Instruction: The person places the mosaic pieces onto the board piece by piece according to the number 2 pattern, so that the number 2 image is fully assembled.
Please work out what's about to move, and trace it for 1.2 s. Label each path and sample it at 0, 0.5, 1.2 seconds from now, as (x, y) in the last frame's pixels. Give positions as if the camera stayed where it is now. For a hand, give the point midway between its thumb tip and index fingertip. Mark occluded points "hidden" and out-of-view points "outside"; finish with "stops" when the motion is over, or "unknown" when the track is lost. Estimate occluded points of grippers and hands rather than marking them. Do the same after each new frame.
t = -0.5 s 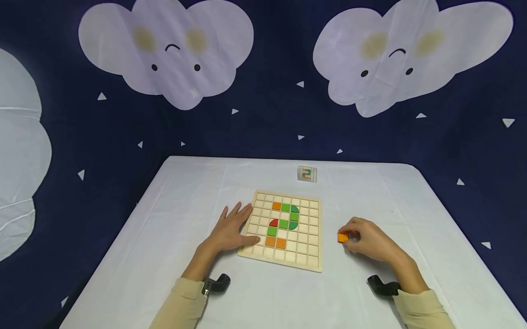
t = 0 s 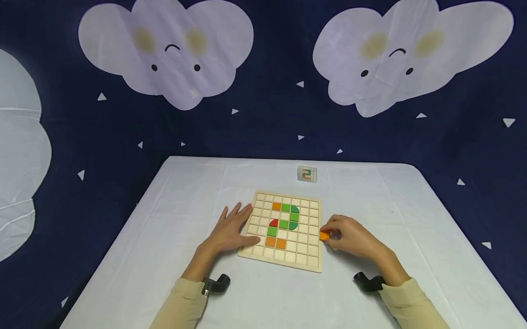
orange square mosaic tile: (324, 236) (307, 236) (294, 242)
right hand: (324, 238) (307, 238) (293, 245)

